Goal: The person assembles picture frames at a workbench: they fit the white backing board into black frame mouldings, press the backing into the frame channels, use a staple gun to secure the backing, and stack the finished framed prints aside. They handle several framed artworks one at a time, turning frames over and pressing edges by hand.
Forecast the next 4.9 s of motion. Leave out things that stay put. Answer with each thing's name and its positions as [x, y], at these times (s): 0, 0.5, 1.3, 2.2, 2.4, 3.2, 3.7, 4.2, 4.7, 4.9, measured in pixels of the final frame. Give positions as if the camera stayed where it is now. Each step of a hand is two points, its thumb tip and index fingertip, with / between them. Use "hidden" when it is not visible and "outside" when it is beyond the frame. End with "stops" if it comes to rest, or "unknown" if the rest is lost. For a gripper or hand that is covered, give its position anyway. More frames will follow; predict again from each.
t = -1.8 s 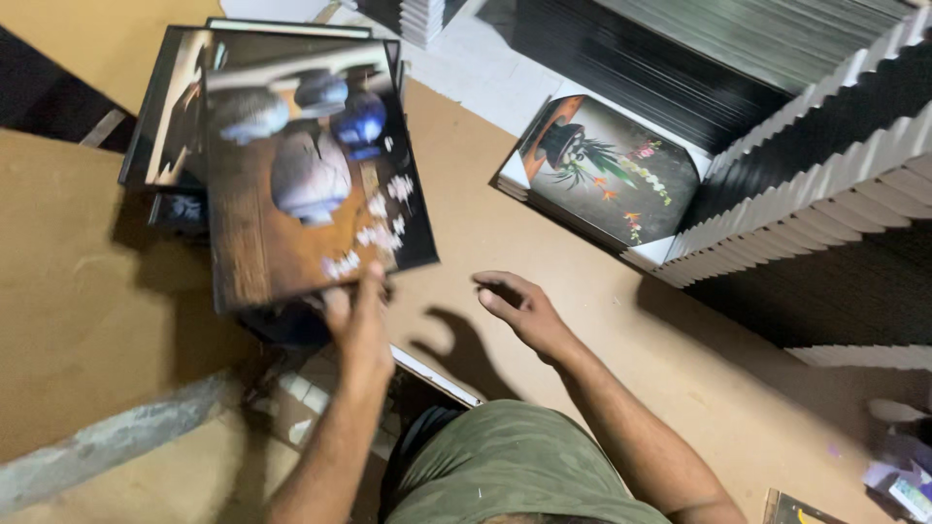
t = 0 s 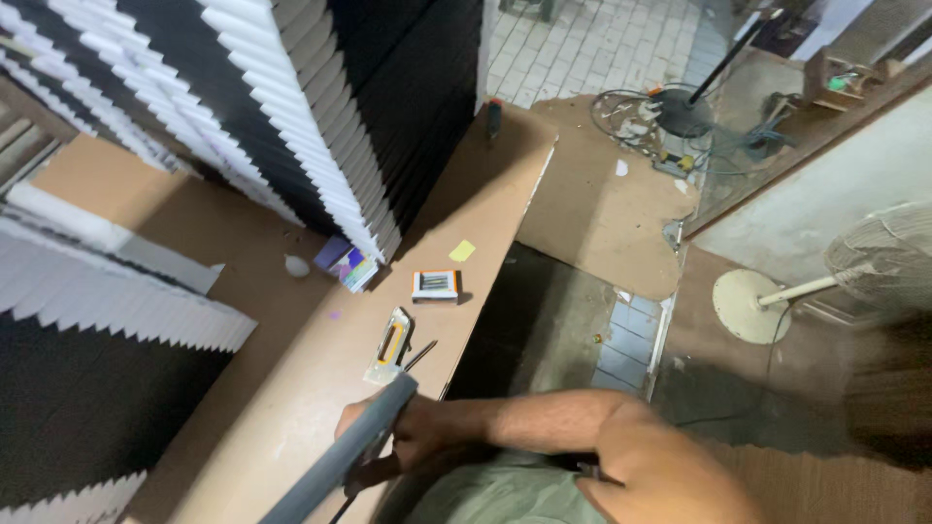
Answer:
black-framed print of blue vases: [342, 458] outside outside outside outside outside outside outside outside outside
metal staple gun with yellow grip: [392, 349] [392, 349] [392, 349] [392, 349] [392, 349] [392, 349] [392, 349] [392, 349] [392, 369] [386, 399]
white cardboard corner protector: hidden hidden hidden [289, 291] [287, 371] [265, 462] [270, 476] [257, 484] [317, 449] [315, 456]
left hand: outside/[260, 488] outside [283, 499]/[259, 470] [255, 492]/[228, 478] [254, 491]/[226, 477] [255, 497]/[230, 488] [265, 505]/[245, 498] [269, 515]/[249, 486] [328, 446]/[318, 445] [334, 454]/[318, 456]
right hand: [364, 489]/[350, 456] [373, 344]/[367, 318] [350, 272]/[344, 272] [318, 287]/[324, 287] [316, 376]/[317, 366] [295, 455]/[288, 445] [264, 466]/[271, 476] [318, 429]/[318, 412] [392, 394]/[379, 375] [369, 425]/[378, 401]

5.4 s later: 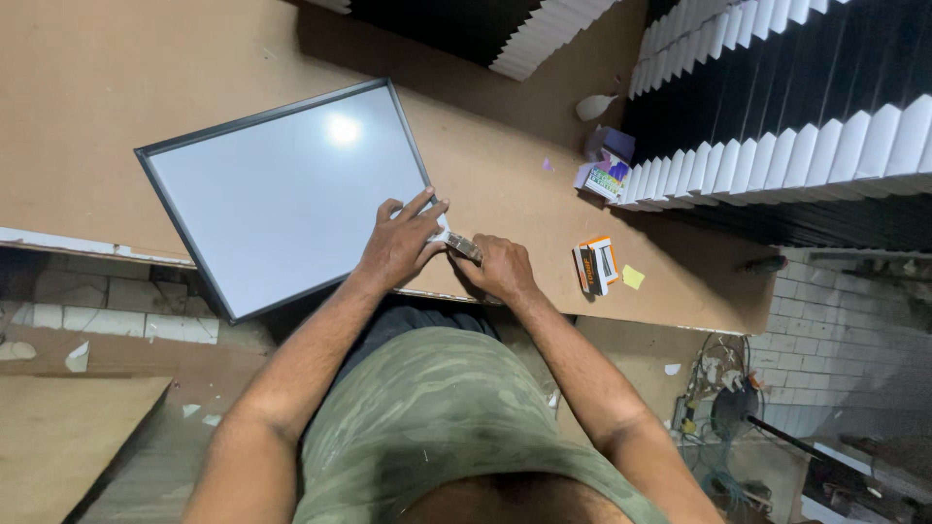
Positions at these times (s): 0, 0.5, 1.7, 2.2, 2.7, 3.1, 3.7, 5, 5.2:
black-framed print of blue vases: [288, 199] [288, 198] [247, 311] [225, 318] [296, 317] [328, 323] [327, 197] [297, 188] [308, 198]
metal staple gun with yellow grip: [466, 249] [524, 258] [524, 258] hidden hidden hidden [521, 257] [528, 254] [528, 254]
white cardboard corner protector: [440, 229] [440, 231] [473, 310] hidden hidden hidden [347, 53] [323, 59] [330, 55]
white cardboard corner protector: hidden hidden [546, 210] [406, 250] [447, 290] [477, 301] [459, 241] [441, 242] [451, 239]
left hand: [448, 245]/[445, 226] [232, 310]/[242, 303] [381, 301]/[358, 226] [383, 284]/[331, 258] [417, 315]/[408, 295] [456, 334]/[478, 272] [466, 257]/[459, 249] [338, 316]/[337, 306] [325, 336]/[326, 326]
right hand: [452, 254]/[473, 251] [583, 200]/[605, 175] [591, 240]/[591, 229] [463, 265]/[483, 249] [468, 302]/[475, 267] [444, 256]/[454, 285] [517, 283]/[526, 254] [563, 216]/[590, 197] [611, 189]/[617, 179]

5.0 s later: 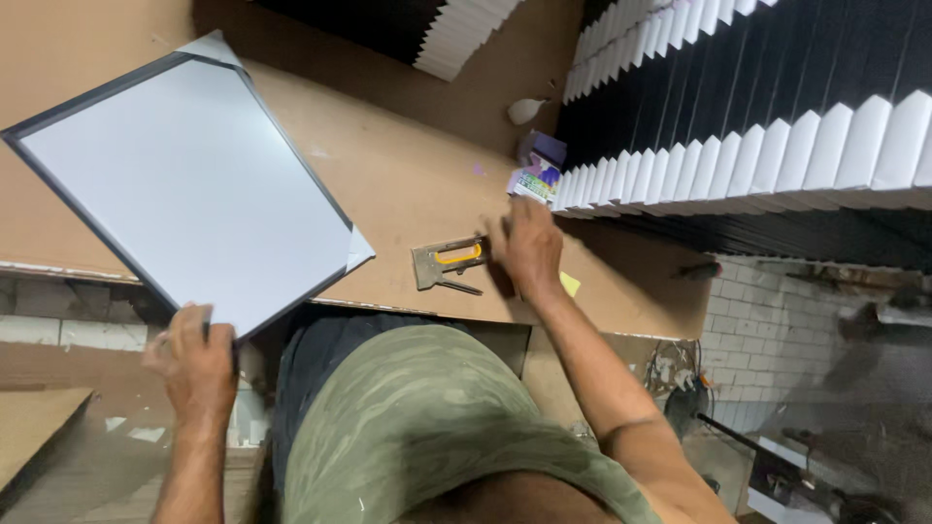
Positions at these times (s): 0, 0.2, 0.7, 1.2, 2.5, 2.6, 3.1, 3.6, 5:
black-framed print of blue vases: [186, 189] [194, 200] [281, 313] [155, 301] [259, 290] [204, 258] [240, 214] [236, 216] [214, 330]
metal staple gun with yellow grip: [449, 262] [449, 262] [449, 262] [449, 262] [449, 262] [444, 264] [452, 273] [423, 261] [452, 298]
white cardboard corner protector: [211, 48] [214, 44] [242, 276] hidden hidden [173, 215] [69, 173] [68, 173] outside
white cardboard corner protector: [358, 249] [366, 246] [450, 241] hidden [482, 193] [415, 145] [332, 104] [332, 102] hidden
white cardboard corner protector: hidden hidden hidden [529, 203] [370, 245] [383, 233] [395, 243] [389, 238] [418, 305]
left hand: [237, 328]/[235, 317] [215, 352]/[215, 341] [168, 398]/[146, 347] [365, 284]/[313, 210] [366, 279]/[351, 229] [375, 273]/[364, 232] [407, 252]/[399, 244] [402, 260]/[398, 240] [264, 302]/[230, 253]
right hand: [482, 223]/[510, 204] [536, 196]/[542, 186] [546, 194]/[543, 194] [539, 219]/[551, 194] [468, 216]/[476, 214] [445, 258]/[458, 237] [437, 283]/[459, 277] [398, 266]/[425, 264] [542, 186]/[545, 184]

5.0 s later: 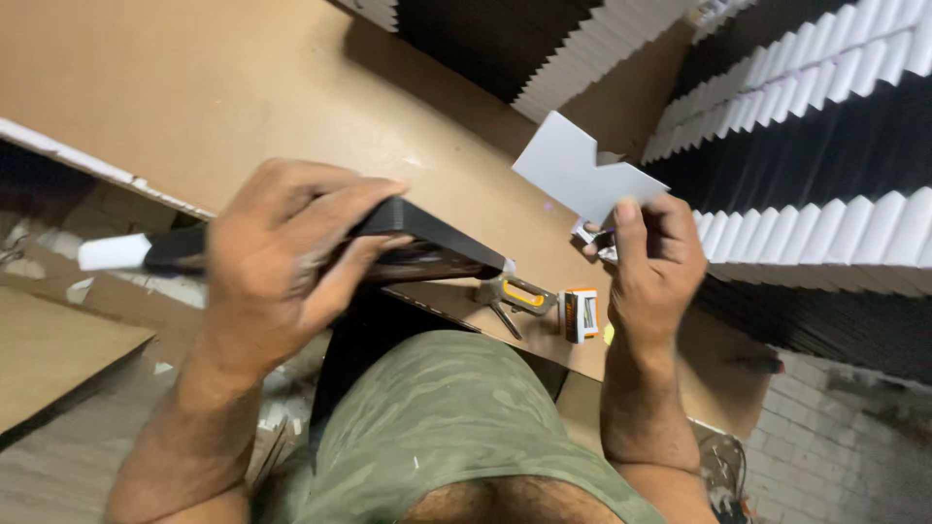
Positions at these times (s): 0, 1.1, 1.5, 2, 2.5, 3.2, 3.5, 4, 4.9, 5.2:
black-framed print of blue vases: [349, 245] [280, 299] [327, 231] [329, 180] [326, 180] [324, 171] [156, 17] outside outside outside
metal staple gun with yellow grip: [517, 297] [517, 297] [517, 297] [495, 292] [457, 274] [520, 273] stops
white cardboard corner protector: [114, 253] [144, 289] [36, 292] [288, 299] [293, 300] [259, 290] [120, 145] outside outside outside
white cardboard corner protector: hidden hidden hidden [222, 95] [224, 97] [218, 75] [215, 3] outside outside outside
white cardboard corner protector: [507, 268] [497, 228] [493, 212] [374, 68] [382, 75] [374, 62] outside outside outside outside
white cardboard corner protector: [582, 172] [431, 325] [310, 193] [434, 255] [437, 253] [422, 255] outside outside outside outside
left hand: [387, 236]/[382, 186] [426, 362]/[416, 311] [368, 225]/[350, 175] [444, 267]/[437, 257] [443, 268]/[438, 253] [328, 265]/[355, 234] outside outside outside outside
right hand: [622, 212]/[625, 212] [442, 300]/[432, 311] [496, 240]/[509, 234] [491, 309]/[509, 295] [447, 279]/[471, 283] [476, 284]/[509, 263] [410, 209]/[429, 195] [250, 149]/[315, 66] [238, 137]/[314, 58] [229, 131]/[310, 51]

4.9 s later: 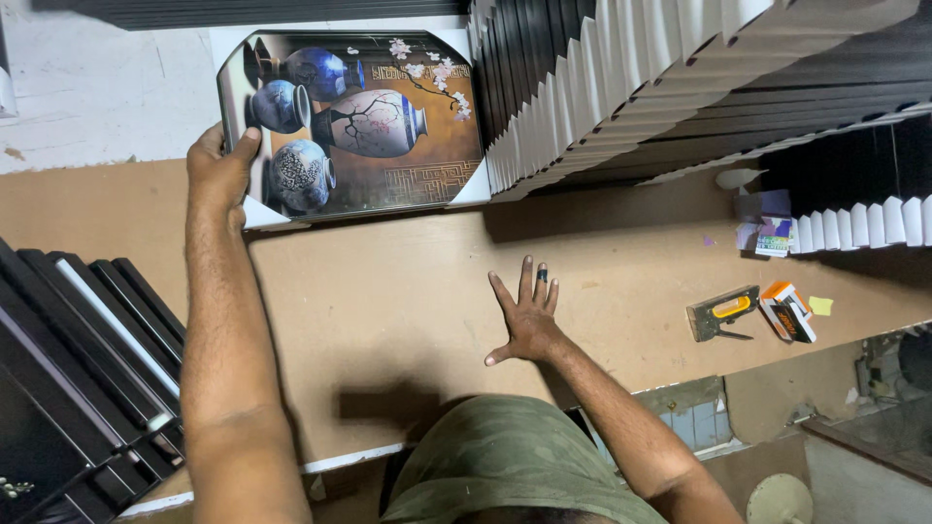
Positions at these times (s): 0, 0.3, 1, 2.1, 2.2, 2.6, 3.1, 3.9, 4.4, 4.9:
black-framed print of blue vases: [354, 128] [350, 131] outside stops
black-framed print of white flowers: hidden hidden outside [504, 364] [516, 382] [599, 384] [683, 393] [638, 391] [642, 393] [643, 406]
white cardboard corner protector: hidden hidden hidden hidden hidden hidden hidden [697, 322] [705, 328] [693, 347]
left hand: [262, 121]/[255, 109] [269, 116]/[231, 112] [156, 446]/[80, 456] [405, 413]/[383, 395] [430, 418]/[410, 407] [606, 410]/[604, 382] [730, 368]/[742, 344] [715, 341]/[717, 307] [703, 347]/[715, 343] [708, 371]/[730, 343]
right hand: [485, 370]/[490, 270] [482, 372]/[488, 269] [468, 358]/[478, 270] [601, 343]/[597, 327] [625, 359]/[617, 338] [775, 253]/[784, 233] [801, 246]/[799, 247] [685, 329]/[690, 314] [689, 335]/[694, 321] [652, 327]/[637, 337]

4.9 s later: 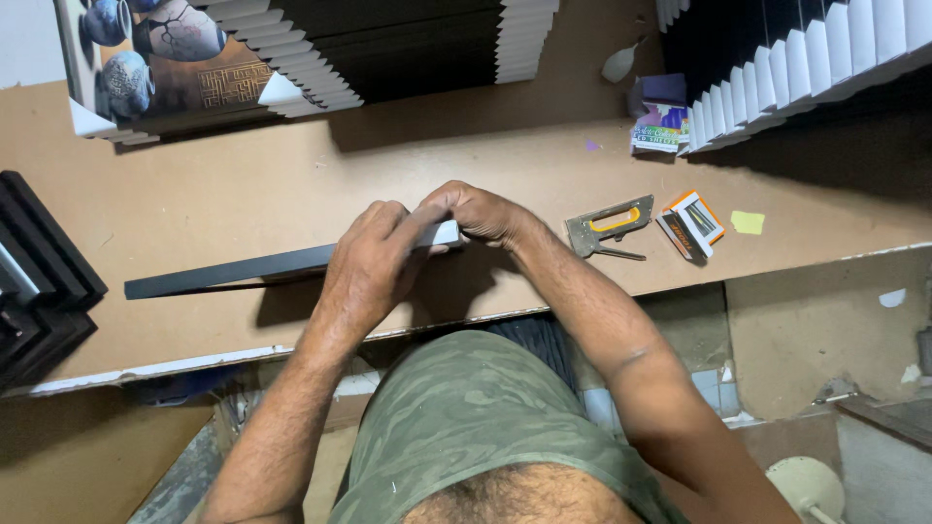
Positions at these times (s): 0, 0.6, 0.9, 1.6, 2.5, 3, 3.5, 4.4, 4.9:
black-framed print of white flowers: [284, 268] [326, 263] [316, 260] [314, 266] [330, 267] [322, 339] [183, 342] [156, 357] [210, 374]
metal staple gun with yellow grip: [609, 227] [614, 228] [577, 238] [498, 257] [562, 252] [562, 252] [562, 252] hidden hidden
white cardboard corner protector: [444, 233] [458, 248] [449, 246] [444, 252] [463, 255] [456, 209] [343, 286] hidden hidden
white cardboard corner protector: hidden hidden hidden hidden hidden hidden [572, 72] [287, 293] [358, 330]
left hand: [426, 249]/[431, 210] [463, 264]/[458, 248] [460, 257]/[453, 248] [456, 262]/[447, 249] [316, 375]/[315, 366] [287, 399]/[284, 367] [243, 317]/[186, 281] [270, 331]/[212, 325] [337, 360]/[307, 312]
right hand: [418, 216]/[416, 232] [585, 272]/[596, 224] [555, 256]/[553, 223] [466, 269]/[486, 254] [609, 168]/[631, 133] [653, 143]/[648, 132] [603, 97]/[605, 97] [377, 296]/[345, 273] [330, 295]/[355, 315]

